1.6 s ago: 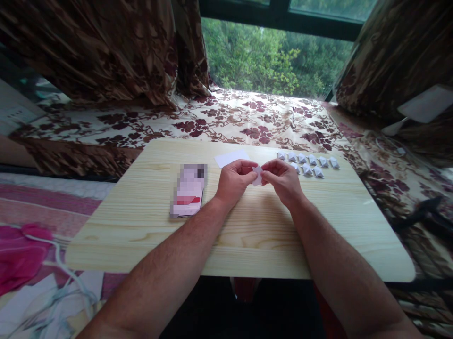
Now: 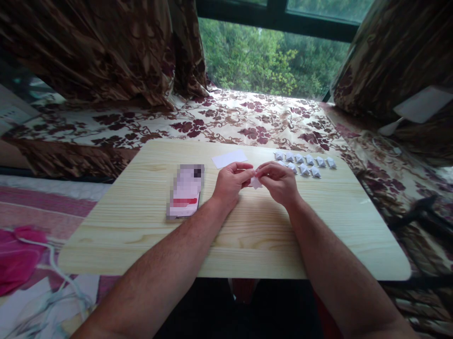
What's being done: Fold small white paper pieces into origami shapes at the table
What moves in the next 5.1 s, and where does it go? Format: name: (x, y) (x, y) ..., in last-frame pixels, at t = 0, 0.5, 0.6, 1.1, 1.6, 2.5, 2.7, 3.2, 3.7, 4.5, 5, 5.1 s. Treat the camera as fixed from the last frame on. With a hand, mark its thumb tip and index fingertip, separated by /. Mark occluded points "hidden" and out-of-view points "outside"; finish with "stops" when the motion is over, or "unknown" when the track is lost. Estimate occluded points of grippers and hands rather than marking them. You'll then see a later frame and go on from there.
small white folded origami piece: (256, 181) (255, 180) (255, 180) (255, 181) (255, 176) (255, 175) (254, 175) (255, 179) (255, 182) (255, 172) stops
left hand: (257, 171)/(252, 168) (256, 171)/(252, 166) (257, 172)/(252, 166) (257, 173)/(251, 165) (259, 172)/(254, 171) (254, 170)/(252, 173) (253, 169)/(251, 172) (257, 172)/(255, 176) (258, 177)/(253, 179) (256, 171)/(251, 166) stops
right hand: (261, 177)/(257, 178) (259, 171)/(262, 178) (258, 172)/(262, 177) (258, 173)/(260, 179) (260, 169)/(261, 174) (258, 174)/(259, 165) (256, 174)/(260, 171) (258, 174)/(261, 177) (258, 177)/(261, 181) (256, 175)/(260, 178) (254, 177)/(258, 182) (254, 178)/(257, 183)

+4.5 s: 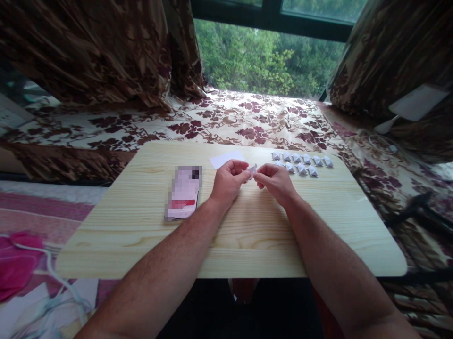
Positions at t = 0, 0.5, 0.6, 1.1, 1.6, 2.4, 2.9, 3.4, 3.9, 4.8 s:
small white folded origami piece: (252, 172) (252, 173) (252, 172) (252, 168) (249, 169) (272, 159) (309, 159) (325, 171) stops
left hand: (253, 171)/(248, 166) (254, 173)/(249, 168) (254, 174)/(249, 168) (253, 173)/(243, 159) (248, 170)/(242, 162) (257, 185)/(261, 181) (259, 187)/(263, 183) (260, 187)/(264, 184) (260, 186)/(263, 183) (259, 183)/(261, 181)
right hand: (254, 175)/(257, 178) (252, 177)/(255, 182) (252, 179)/(255, 183) (256, 171)/(256, 177) (252, 174)/(255, 163) (271, 161)/(275, 159) (309, 159)/(314, 159) (326, 172)/(331, 173) (325, 173)/(331, 173) (299, 170)/(302, 163)

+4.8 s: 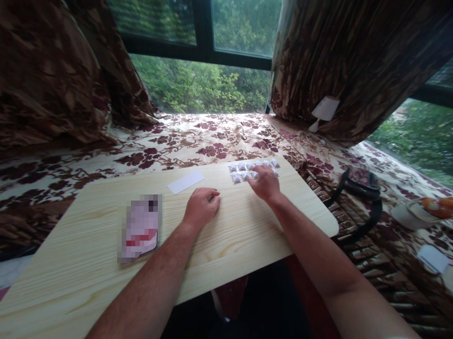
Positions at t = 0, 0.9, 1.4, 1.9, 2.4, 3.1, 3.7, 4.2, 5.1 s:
white rectangular paper sheet: (185, 182) (185, 182) (193, 185) (207, 189) (209, 189) (210, 190) (209, 189) (212, 188) (201, 182)
left hand: (218, 198)/(220, 195) (206, 196)/(207, 190) (206, 195)/(205, 188) (207, 196)/(199, 184) (208, 197)/(199, 187) (208, 198)/(203, 189) (208, 198)/(204, 187) (207, 190)/(204, 183) (201, 183)/(203, 184)
right hand: (250, 177)/(251, 171) (228, 185)/(224, 185) (226, 185)/(222, 186) (226, 186)/(222, 186) (223, 187)/(221, 187) (221, 189)/(218, 186) (219, 192)/(216, 189) (217, 184)/(219, 178) (212, 189)/(217, 191)

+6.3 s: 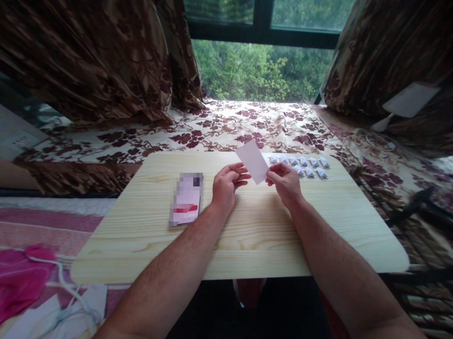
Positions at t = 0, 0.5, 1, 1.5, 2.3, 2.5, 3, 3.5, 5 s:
white rectangular paper sheet: (253, 162) (258, 187) (260, 186) (260, 191) (260, 191) (260, 185) (261, 184) (260, 187) (260, 190)
left hand: (242, 175)/(243, 166) (258, 180)/(255, 177) (252, 173)/(250, 179) (249, 173)/(249, 177) (252, 174)/(252, 174) (259, 180)/(255, 177) (261, 182)/(257, 181) (259, 180)/(256, 184) (260, 182)/(255, 187)
right hand: (268, 173)/(269, 172) (265, 173)/(266, 164) (263, 173)/(267, 174) (260, 180)/(256, 176) (255, 182)/(258, 172) (261, 176)/(265, 166) (261, 177)/(265, 167) (260, 177)/(263, 168) (263, 173)/(266, 176)

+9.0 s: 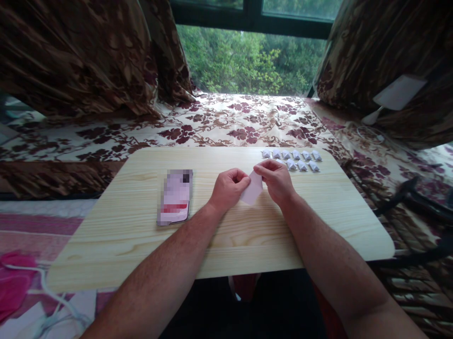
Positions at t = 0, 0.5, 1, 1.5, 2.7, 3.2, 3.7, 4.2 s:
left hand: (253, 179)/(247, 183) (252, 178)/(246, 184) (252, 180)/(246, 184) (251, 181)/(247, 185) (249, 180)/(245, 183) (249, 180)/(246, 184) (247, 177)/(243, 182) (244, 175)/(240, 180)

